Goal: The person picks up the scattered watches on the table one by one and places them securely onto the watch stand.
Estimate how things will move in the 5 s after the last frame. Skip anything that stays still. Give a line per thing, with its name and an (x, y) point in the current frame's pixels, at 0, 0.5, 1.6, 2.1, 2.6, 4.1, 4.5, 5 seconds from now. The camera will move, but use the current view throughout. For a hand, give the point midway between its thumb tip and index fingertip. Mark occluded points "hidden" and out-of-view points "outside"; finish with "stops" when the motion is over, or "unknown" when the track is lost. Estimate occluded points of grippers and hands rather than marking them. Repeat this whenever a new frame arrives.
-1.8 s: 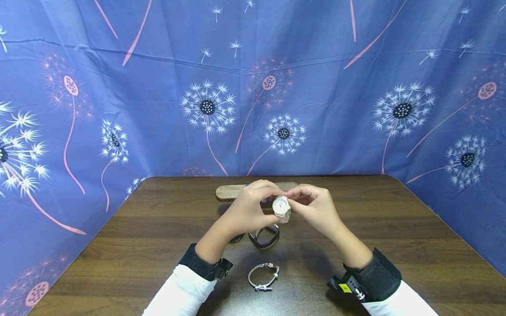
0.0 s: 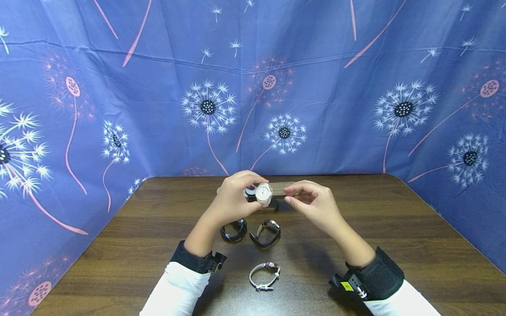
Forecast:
cream white wristwatch: (263, 194) (254, 192) (221, 182) (211, 181) (211, 184) (212, 187) (216, 191) (221, 192)
left hand: (271, 196) (262, 193) (226, 185) (216, 183) (216, 188) (217, 191) (221, 195) (225, 196)
right hand: (290, 197) (291, 196) (297, 193) (310, 186) (314, 188) (303, 189) stops

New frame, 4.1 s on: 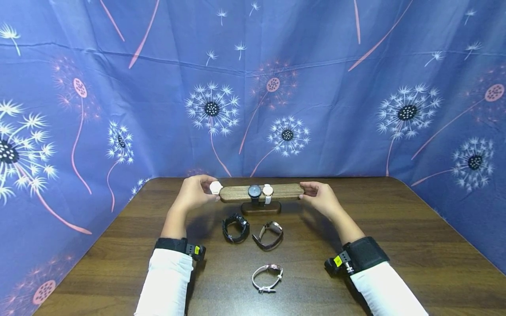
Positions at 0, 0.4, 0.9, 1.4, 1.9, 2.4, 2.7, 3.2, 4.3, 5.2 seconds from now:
cream white wristwatch: (216, 188) (219, 192) (224, 193) (223, 194) (226, 194) (227, 194) (228, 194) (229, 194) (233, 194) (235, 194)
left hand: (221, 192) (224, 196) (229, 197) (230, 197) (232, 196) (233, 197) (235, 197) (235, 197) (240, 197) (243, 197)

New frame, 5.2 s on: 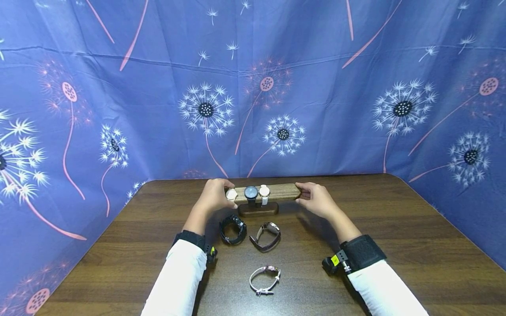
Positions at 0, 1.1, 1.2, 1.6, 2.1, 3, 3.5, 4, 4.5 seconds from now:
left hand: (239, 198) (243, 198) (244, 197) (245, 197) (246, 198) (244, 195) (237, 197) (228, 213) (230, 225)
right hand: (302, 193) (302, 193) (302, 193) (302, 193) (302, 193) (301, 191) (301, 193) (292, 202) (284, 214)

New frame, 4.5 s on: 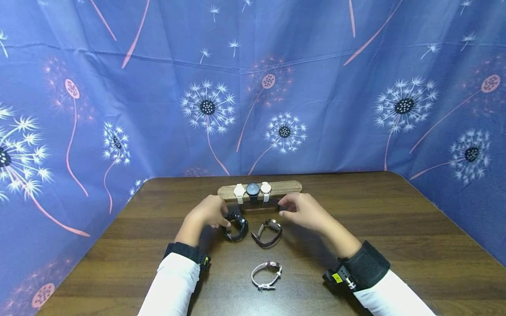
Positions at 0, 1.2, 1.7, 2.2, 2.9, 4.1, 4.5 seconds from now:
chunky black sports watch: (235, 226) (249, 208) (261, 199) (266, 199) (272, 218) (278, 184) (278, 185)
left hand: (232, 222) (242, 201) (251, 193) (256, 196) (262, 223) (273, 200) (274, 202)
right hand: (286, 211) (277, 208) (273, 204) (277, 203) (282, 215) (285, 186) (285, 187)

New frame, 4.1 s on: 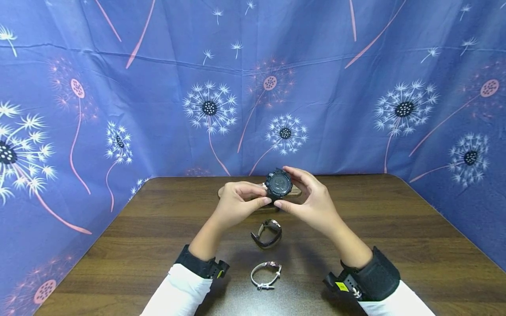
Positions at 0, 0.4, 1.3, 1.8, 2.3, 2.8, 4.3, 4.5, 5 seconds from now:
chunky black sports watch: (278, 184) (279, 185) (275, 192) (273, 201) (277, 187) (267, 191) (265, 205) (264, 205) (275, 192)
left hand: (273, 200) (275, 202) (267, 203) (263, 206) (267, 193) (255, 183) (261, 188) stops
right hand: (285, 187) (285, 187) (284, 192) (282, 203) (287, 191) (279, 198) (271, 208) (271, 208) (283, 196)

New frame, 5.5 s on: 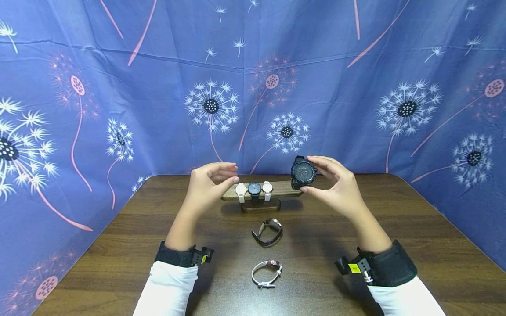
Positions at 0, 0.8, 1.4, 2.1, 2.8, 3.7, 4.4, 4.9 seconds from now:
chunky black sports watch: (304, 173) (315, 173) (314, 183) (303, 186) (295, 187) (292, 187) (284, 188) (281, 188)
left hand: (241, 173) (219, 174) (222, 187) (228, 192) stops
right hand: (312, 176) (323, 175) (321, 184) (310, 185) (303, 187) (303, 187) (296, 190) (293, 189)

